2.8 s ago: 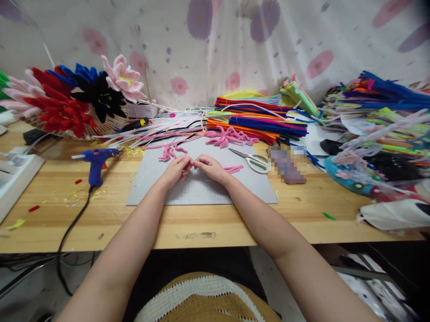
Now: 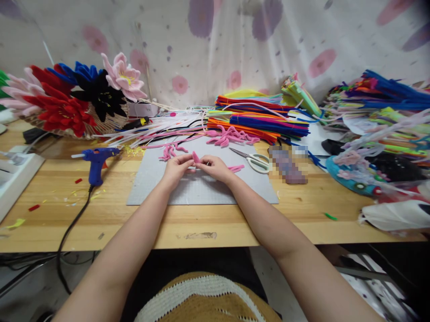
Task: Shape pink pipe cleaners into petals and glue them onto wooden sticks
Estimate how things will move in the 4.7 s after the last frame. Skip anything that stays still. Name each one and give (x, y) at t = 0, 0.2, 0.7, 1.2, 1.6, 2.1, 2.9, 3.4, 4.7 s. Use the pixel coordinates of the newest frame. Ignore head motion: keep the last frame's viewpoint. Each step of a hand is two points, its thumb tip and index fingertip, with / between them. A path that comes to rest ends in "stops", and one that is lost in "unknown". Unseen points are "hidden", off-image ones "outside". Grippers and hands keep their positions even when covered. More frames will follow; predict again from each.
left hand: (197, 161)/(196, 157) (196, 161)/(194, 157) (196, 162)/(193, 158) (196, 160)/(194, 158) (197, 158)/(193, 161) (192, 158)/(191, 157) (189, 147)/(194, 153) (194, 155)/(193, 157) (197, 157)/(193, 161)

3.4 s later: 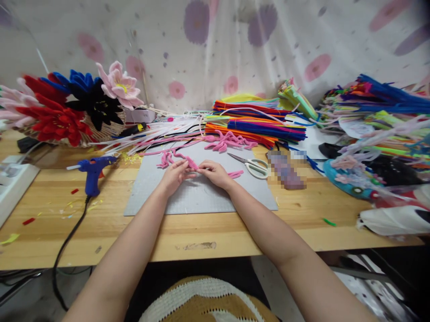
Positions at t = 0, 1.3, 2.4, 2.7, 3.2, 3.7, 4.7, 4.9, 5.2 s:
pink pipe cleaner petal: (192, 165) (193, 171) (190, 167) (191, 162) (192, 160) (194, 159) (198, 157) stops
left hand: (192, 163)/(191, 165) (195, 165)/(191, 169) (197, 166)/(191, 161) (181, 152)/(179, 153) (179, 151)/(176, 151) (197, 162)/(192, 155) unknown
right hand: (197, 171)/(196, 173) (194, 170)/(194, 176) (194, 171)/(193, 174) (196, 168)/(195, 170) (197, 167)/(195, 169) (198, 166)/(196, 167) (200, 165)/(199, 164) stops

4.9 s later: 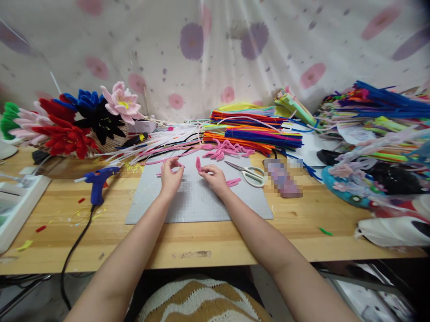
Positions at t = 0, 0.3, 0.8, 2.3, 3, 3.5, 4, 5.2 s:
pink pipe cleaner petal: (198, 165) (198, 166) (199, 169) (197, 169) (197, 170) (197, 171) (192, 170) (186, 176)
left hand: (186, 167)/(180, 159) (199, 167)/(193, 159) (201, 170)/(196, 162) (200, 172)/(196, 164) (198, 173)/(196, 165) (198, 175)/(195, 165) (195, 170)/(191, 166) (188, 181)/(191, 170)
right hand: (199, 173)/(199, 172) (197, 175)/(198, 174) (198, 172)/(200, 173) (200, 173)/(202, 174) (200, 173)/(201, 176) (201, 174)/(202, 176) (196, 176)/(196, 176) (193, 183)/(191, 183)

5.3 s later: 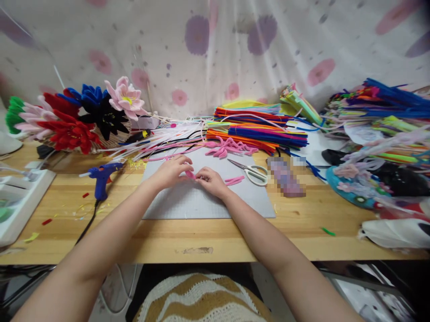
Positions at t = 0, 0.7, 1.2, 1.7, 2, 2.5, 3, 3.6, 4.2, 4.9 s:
pink pipe cleaner petal: (189, 174) (190, 176) (191, 176) (189, 172) (190, 173) (190, 174) (189, 173) (189, 168) (202, 163) (184, 177)
left hand: (190, 178)/(192, 172) (192, 177)/(193, 175) (194, 178)/(194, 176) (191, 170)/(189, 163) (184, 159)/(179, 157) (179, 163)/(178, 161) (182, 166)/(181, 161) (180, 164)/(172, 163) (192, 169)/(190, 167) (179, 165)/(185, 169)
right hand: (196, 180)/(193, 180) (197, 180)/(194, 180) (196, 180)/(194, 180) (196, 180)/(194, 180) (196, 179)/(194, 180) (196, 179)/(195, 180) (196, 179)/(194, 180) (196, 175)/(197, 177) (207, 169)/(209, 169) (191, 183)/(189, 182)

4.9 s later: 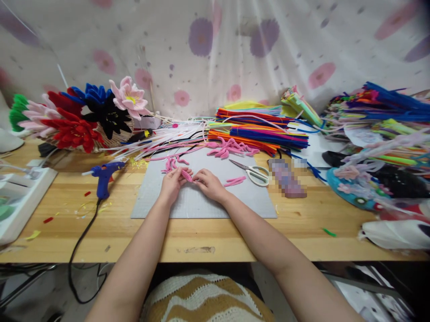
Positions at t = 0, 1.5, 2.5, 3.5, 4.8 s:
pink pipe cleaner petal: (187, 176) (185, 159) (188, 165) (188, 172) (189, 167)
pink pipe cleaner petal: hidden (173, 161) (178, 166) stops
left hand: (181, 165)/(187, 169) (178, 171)/(177, 168) (184, 176)/(185, 173) (183, 178)/(182, 178) (184, 176)/(182, 178)
right hand: (193, 183)/(191, 182) (185, 168)/(186, 168) (183, 169)/(188, 169) (193, 164)/(198, 169) (186, 168)/(189, 170)

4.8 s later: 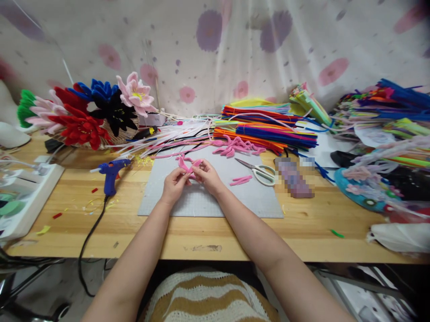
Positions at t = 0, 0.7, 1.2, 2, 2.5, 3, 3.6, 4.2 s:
pink pipe cleaner petal: (196, 165) (195, 167) (198, 167) (179, 161) (178, 160) (193, 166) (194, 173) (192, 167)
pink pipe cleaner petal: (184, 166) (186, 167) (193, 167) (169, 168) (167, 167) (184, 174) (186, 180) (182, 182)
left hand: (190, 174)/(189, 176) (193, 178)/(194, 178) (195, 177)/(196, 183) (181, 167)/(181, 167) (177, 165)/(175, 165) (190, 174)/(190, 171) (191, 177)/(193, 173) (191, 180)/(194, 177)
right hand: (193, 166)/(195, 168) (193, 166)/(197, 170) (192, 171)/(193, 172) (196, 163)/(198, 164) (194, 176)/(197, 176) (196, 173)/(200, 174) (193, 167)/(196, 177) (195, 166)/(195, 165)

